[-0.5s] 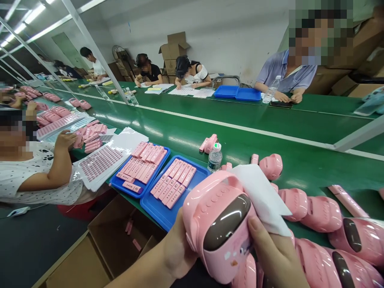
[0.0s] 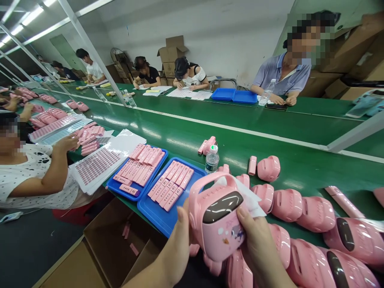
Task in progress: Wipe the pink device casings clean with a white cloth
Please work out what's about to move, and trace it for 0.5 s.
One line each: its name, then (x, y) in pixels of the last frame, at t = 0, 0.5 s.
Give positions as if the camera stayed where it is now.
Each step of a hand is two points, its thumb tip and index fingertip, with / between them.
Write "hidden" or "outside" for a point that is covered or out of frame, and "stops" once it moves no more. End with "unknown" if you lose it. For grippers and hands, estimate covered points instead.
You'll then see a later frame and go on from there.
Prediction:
white cloth: (247, 197) (221, 221)
pink device casing with handle and dark visor: (218, 218) (223, 203)
left hand: (187, 204)/(207, 187) (229, 231)/(216, 190)
right hand: (235, 204)/(235, 182) (219, 241)/(216, 211)

